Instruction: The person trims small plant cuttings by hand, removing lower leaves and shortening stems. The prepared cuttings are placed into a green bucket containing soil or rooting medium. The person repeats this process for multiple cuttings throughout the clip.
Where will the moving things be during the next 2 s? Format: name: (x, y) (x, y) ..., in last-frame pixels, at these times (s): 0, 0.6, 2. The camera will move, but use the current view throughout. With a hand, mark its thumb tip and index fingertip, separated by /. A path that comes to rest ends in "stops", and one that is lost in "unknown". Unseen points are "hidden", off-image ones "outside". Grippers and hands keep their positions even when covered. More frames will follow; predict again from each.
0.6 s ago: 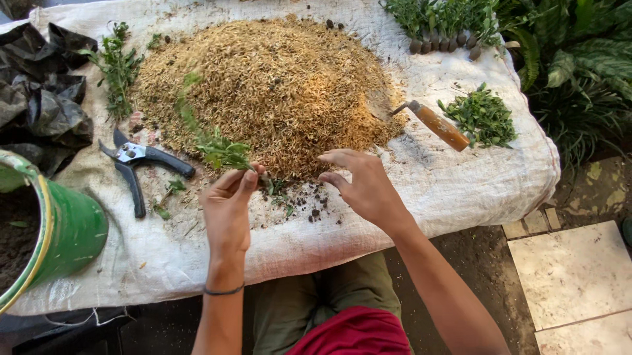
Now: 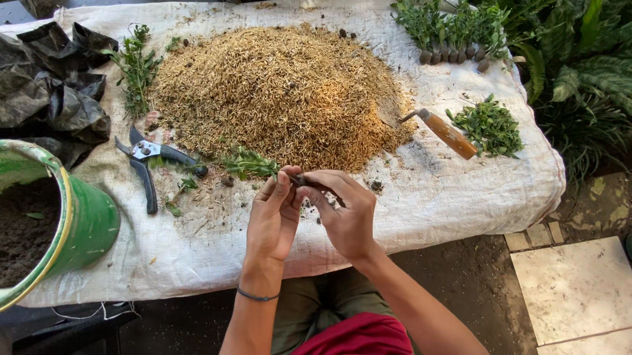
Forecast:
leafy green plant cutting: (255, 166) (257, 168) (266, 172)
left hand: (281, 176)/(290, 170) (287, 175)/(291, 170) (297, 177)/(294, 166)
right hand: (301, 188)/(304, 174) (305, 187)/(310, 170) (313, 182)/(313, 169)

